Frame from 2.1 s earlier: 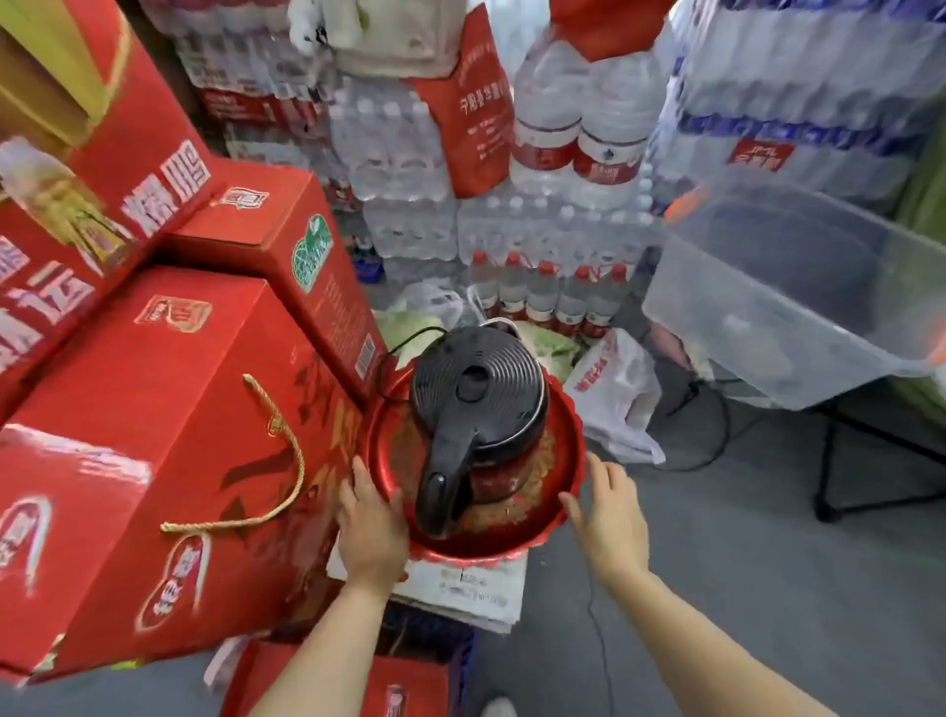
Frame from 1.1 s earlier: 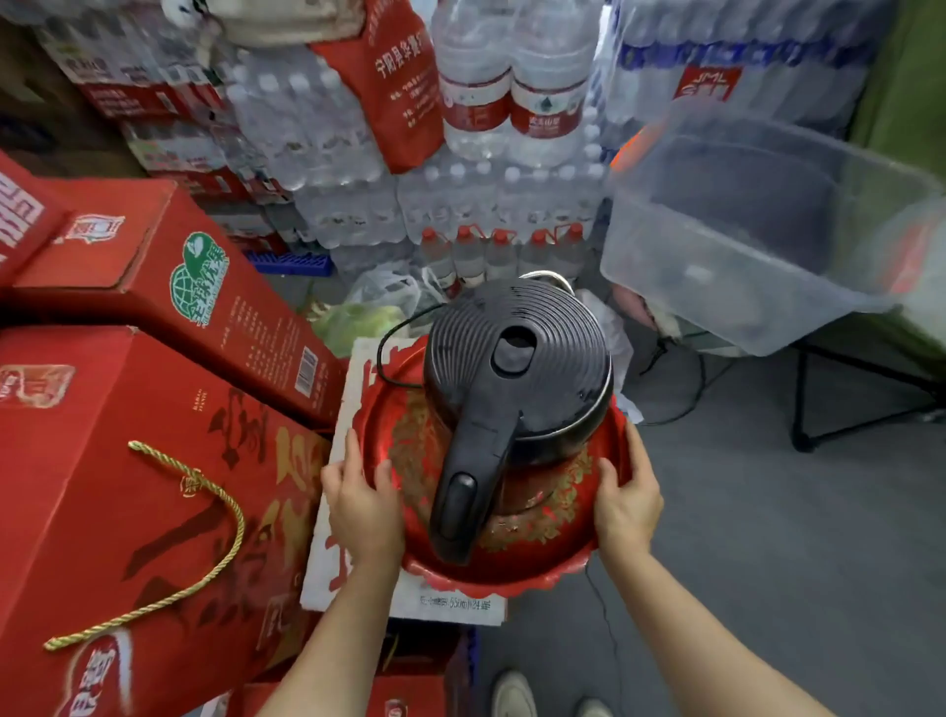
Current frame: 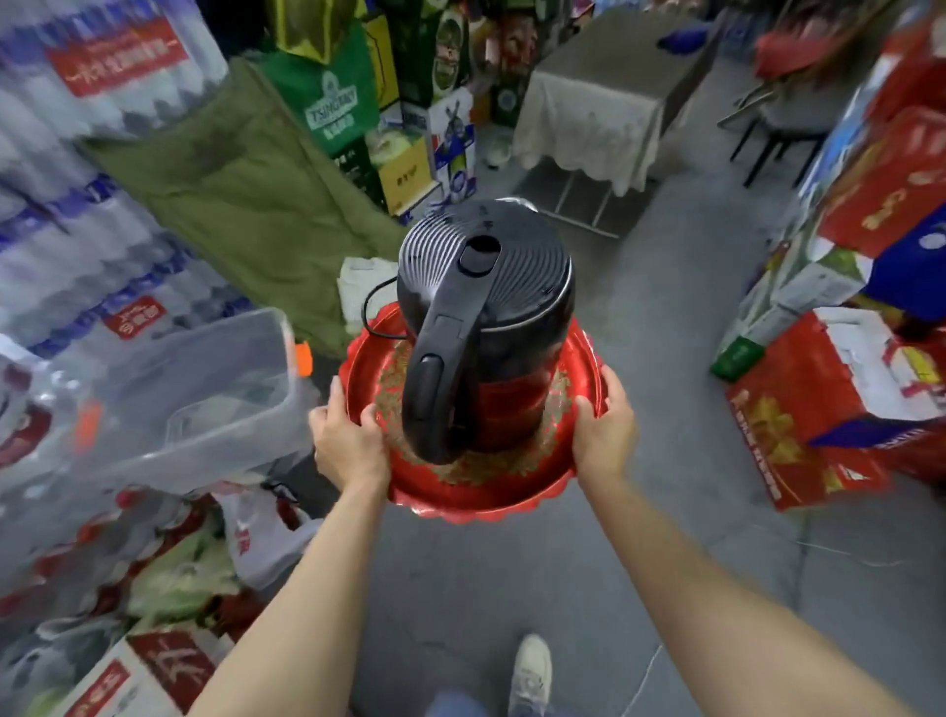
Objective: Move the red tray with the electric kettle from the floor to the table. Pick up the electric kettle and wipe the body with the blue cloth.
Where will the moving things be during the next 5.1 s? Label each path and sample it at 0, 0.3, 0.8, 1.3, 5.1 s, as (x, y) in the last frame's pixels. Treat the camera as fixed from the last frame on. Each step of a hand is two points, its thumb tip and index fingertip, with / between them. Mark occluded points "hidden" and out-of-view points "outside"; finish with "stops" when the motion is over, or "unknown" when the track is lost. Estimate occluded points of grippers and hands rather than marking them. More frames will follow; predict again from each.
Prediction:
red round tray: (473, 408) (546, 323) (608, 208) (684, 114) (636, 16)
red and black electric kettle: (485, 325) (580, 239) (651, 128) (724, 36) outside
left hand: (366, 405)/(339, 376) (448, 307)/(428, 278) (533, 182)/(520, 160) (621, 92)/(613, 78) outside/(599, 4)
right hand: (583, 400)/(602, 363) (656, 332)/(678, 304) (695, 224)/(720, 213) (761, 122)/(785, 112) (660, 31)/(664, 23)

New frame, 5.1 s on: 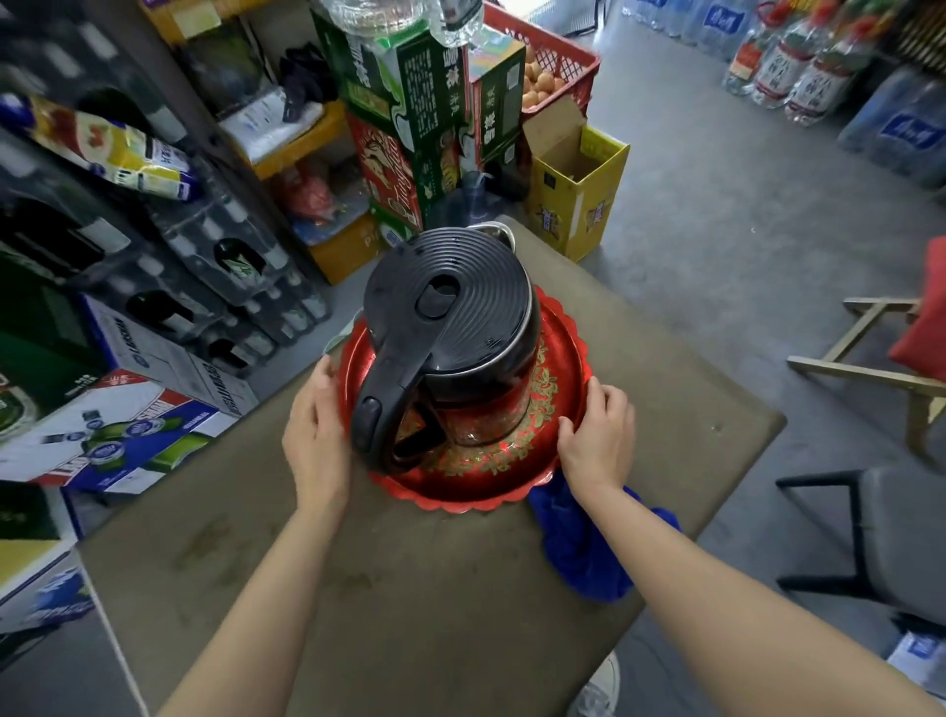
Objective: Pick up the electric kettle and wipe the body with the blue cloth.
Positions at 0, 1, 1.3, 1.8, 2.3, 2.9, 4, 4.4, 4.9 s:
red round tray: (466, 399) (488, 394) stops
red and black electric kettle: (451, 340) (425, 365) (374, 456) (211, 623) outside outside outside outside outside
blue cloth: (588, 540) (588, 540) (592, 537) (318, 589) (54, 703) outside (171, 554) outside outside
left hand: (326, 371)/(332, 355) (272, 302)/(206, 255) (120, 390)/(11, 333) outside outside unknown
right hand: (565, 414)/(594, 376) (535, 467)/(543, 402) (593, 604)/(584, 534) outside/(232, 576) outside unknown

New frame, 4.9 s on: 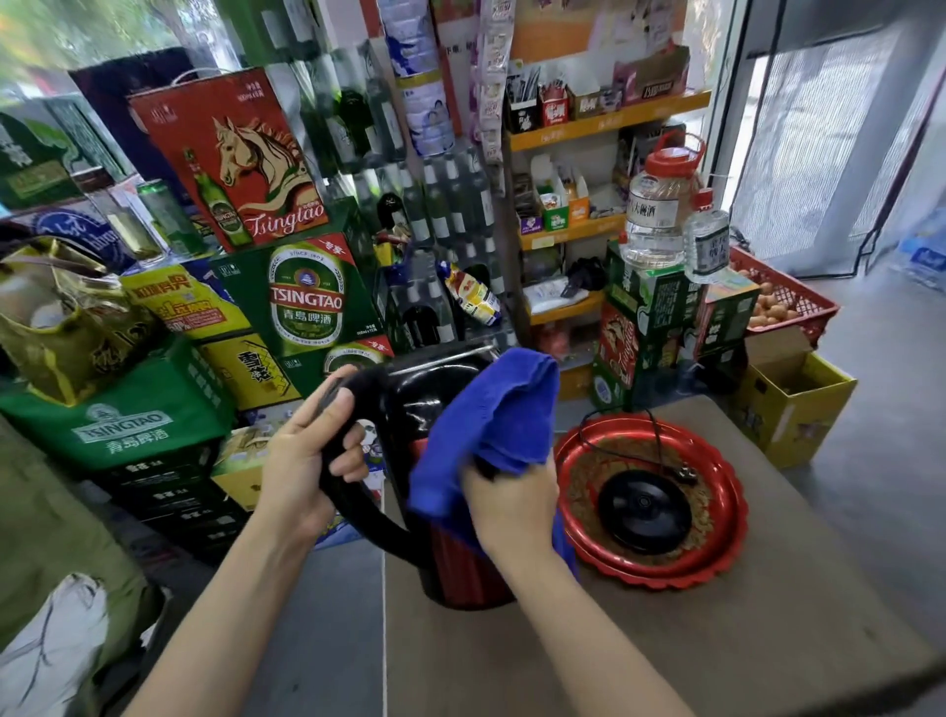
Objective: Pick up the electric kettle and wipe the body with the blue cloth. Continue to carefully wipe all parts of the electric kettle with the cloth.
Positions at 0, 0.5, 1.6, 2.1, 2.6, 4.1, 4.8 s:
red and black electric kettle: (451, 476) (464, 462) (445, 479) (442, 462) (449, 473) (481, 511) (481, 511)
blue cloth: (491, 436) (569, 485) (476, 400) (516, 476) (494, 419) (565, 683) (444, 670)
left hand: (348, 392)/(358, 363) (337, 368)/(347, 350) (368, 412)/(353, 381) (351, 404)/(338, 388) (390, 424)/(360, 404) (542, 564)/(483, 517) (463, 679)/(446, 659)
right hand: (466, 449)/(483, 425) (553, 452)/(553, 440) (457, 378)/(485, 386) (508, 482)/(517, 464) (492, 416)/(498, 415) (578, 642)/(562, 653) (505, 640)/(487, 641)

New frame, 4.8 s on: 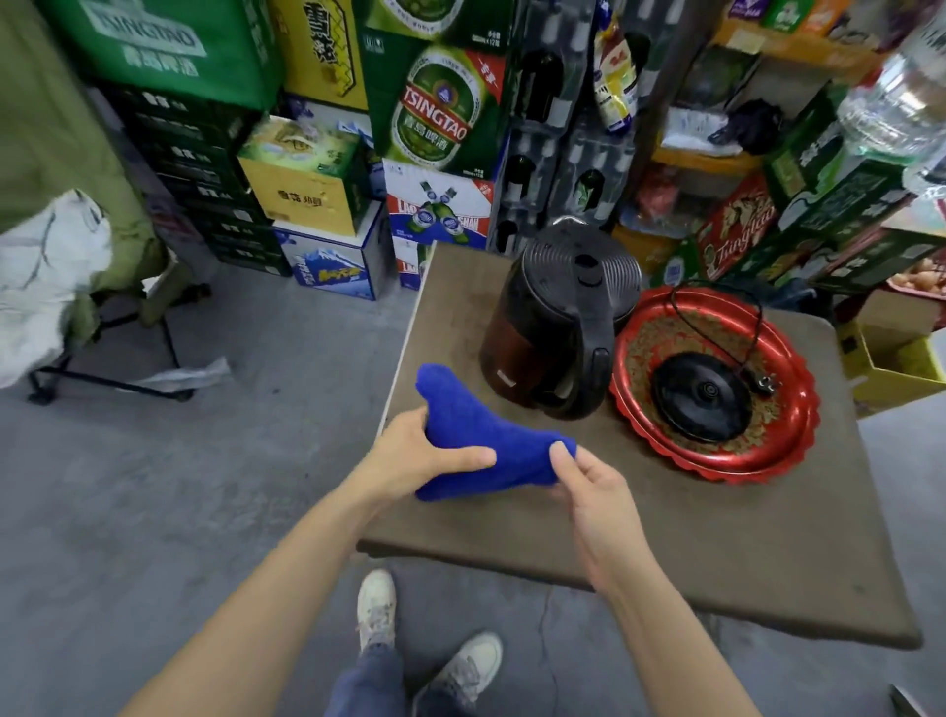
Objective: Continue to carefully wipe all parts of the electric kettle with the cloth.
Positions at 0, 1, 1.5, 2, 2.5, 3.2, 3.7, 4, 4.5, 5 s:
red and black electric kettle: (559, 322) (559, 322) (559, 322) (571, 338) (569, 344) (631, 251) (665, 177) (710, 39) outside outside
blue cloth: (485, 444) (414, 433) (404, 373) (550, 275) (571, 218) (608, 70) (638, 1) (587, 188) (638, 45) outside
left hand: (488, 459)/(473, 434) (376, 385)/(421, 396) (396, 341)/(414, 341) (605, 314)/(601, 259) (663, 240)/(649, 149) (750, 19)/outside outside (698, 279)/(704, 142) (818, 154)/outside outside
right hand: (547, 446)/(523, 438) (491, 399)/(491, 400) (536, 382)/(618, 335) (640, 269)/(672, 245) (710, 224)/(732, 192) (822, 12)/outside outside outside unknown

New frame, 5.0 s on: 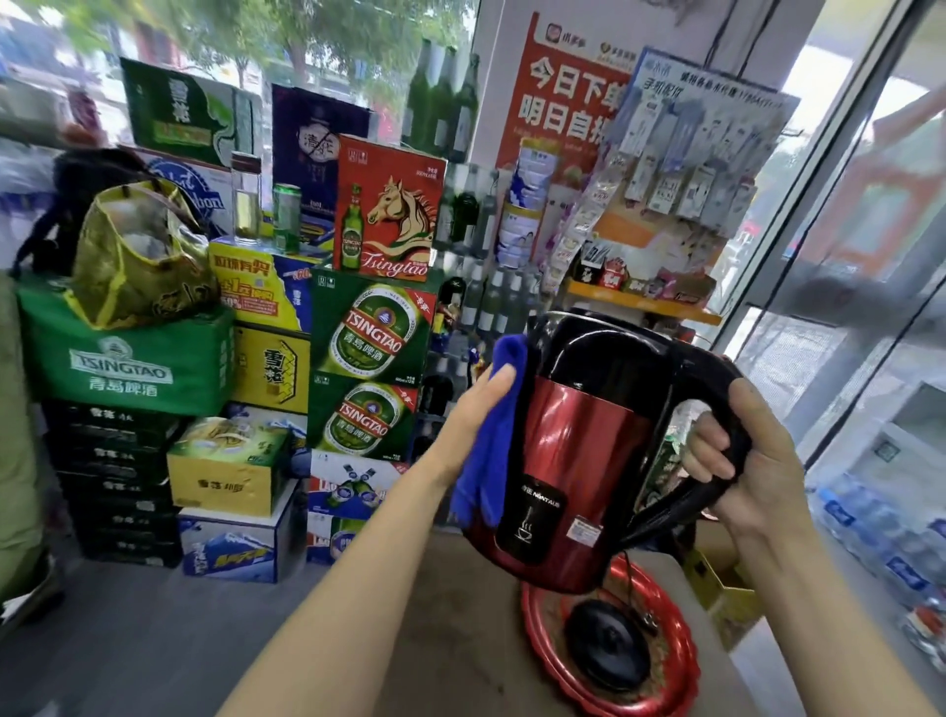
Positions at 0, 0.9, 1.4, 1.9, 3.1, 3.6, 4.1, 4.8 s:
red and black electric kettle: (576, 448) (585, 417) (596, 425) (580, 399) (559, 341) (547, 396) (547, 401) (577, 491)
blue cloth: (491, 436) (555, 403) (569, 404) (469, 442) (483, 425) (464, 457) (450, 481) (530, 414)
left hand: (527, 374)/(533, 378) (626, 434)/(617, 357) (642, 409)/(616, 312) (473, 382)/(500, 402) (550, 440)/(519, 381) unknown
right hand: (730, 380)/(700, 367) (693, 347)/(671, 327) (738, 357)/(683, 350) (733, 334)/(697, 324) (703, 331)/(695, 330) (699, 329)/(690, 301) (640, 366)/(665, 336) (606, 449)/(628, 397)

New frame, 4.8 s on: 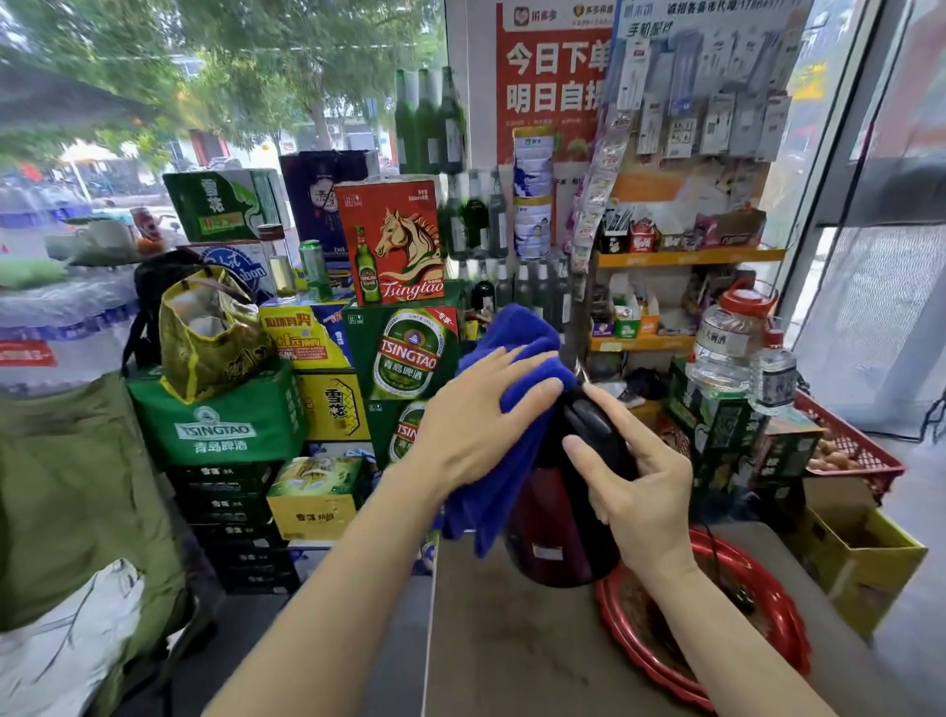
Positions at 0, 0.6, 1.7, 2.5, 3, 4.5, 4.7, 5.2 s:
red and black electric kettle: (559, 480) (588, 498) (541, 554) (553, 601) (553, 601) (558, 605) (552, 596) (575, 609)
blue cloth: (503, 414) (524, 511) (519, 691) outside (610, 686) (584, 675) (588, 652) (601, 706)
left hand: (558, 382)/(556, 349) (510, 449)/(527, 472) (502, 646)/(513, 660) outside (567, 566)/(546, 530) (572, 637)/(579, 574) (607, 605)/(539, 522) (566, 674)/(593, 561)
right hand: (568, 437)/(587, 380) (639, 470)/(665, 432) (561, 544)/(581, 518) outside/(615, 705) (625, 665)/(634, 634) (596, 647)/(595, 638) (603, 628)/(601, 614) (627, 674)/(606, 663)

